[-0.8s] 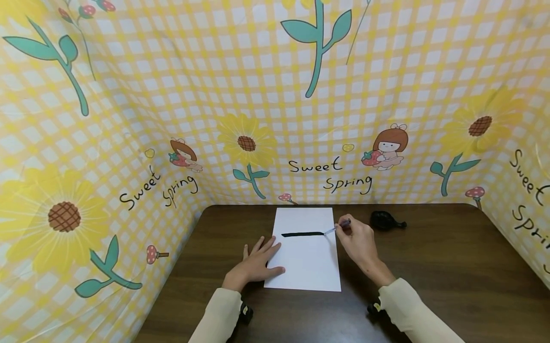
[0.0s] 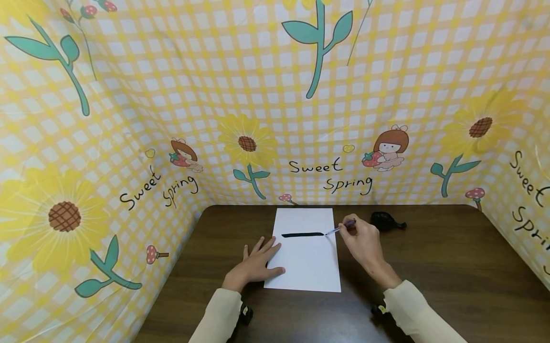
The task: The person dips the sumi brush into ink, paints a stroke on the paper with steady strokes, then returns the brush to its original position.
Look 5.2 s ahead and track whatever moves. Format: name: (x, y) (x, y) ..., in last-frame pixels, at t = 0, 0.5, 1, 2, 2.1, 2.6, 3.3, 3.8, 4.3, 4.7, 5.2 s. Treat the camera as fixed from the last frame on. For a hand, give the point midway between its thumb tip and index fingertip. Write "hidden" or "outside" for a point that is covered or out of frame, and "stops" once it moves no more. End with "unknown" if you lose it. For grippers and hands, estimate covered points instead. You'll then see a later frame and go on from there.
slender sumi ink brush: (341, 228) (344, 224) (351, 220) (368, 211) (370, 210) (381, 207) (394, 207) (399, 208) (401, 208) (402, 212) (401, 218)
right hand: (332, 224) (335, 220) (342, 216) (357, 207) (359, 207) (369, 205) (382, 205) (386, 207) (385, 206) (385, 210) (384, 216)

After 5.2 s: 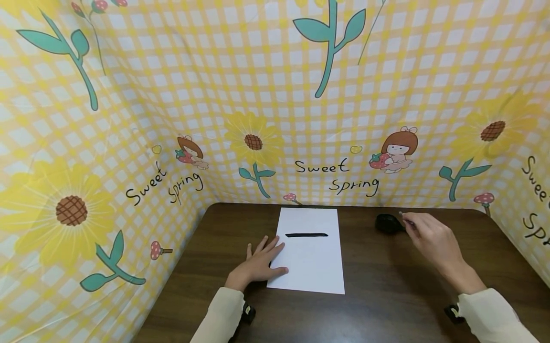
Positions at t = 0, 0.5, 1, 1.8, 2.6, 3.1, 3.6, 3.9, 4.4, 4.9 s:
slender sumi ink brush: (408, 221) (406, 228) (404, 233) (406, 238) (405, 243) stops
right hand: (391, 219) (391, 226) (390, 232) (393, 240) (390, 245) (386, 245) (389, 247) (389, 249) (391, 253) (391, 254)

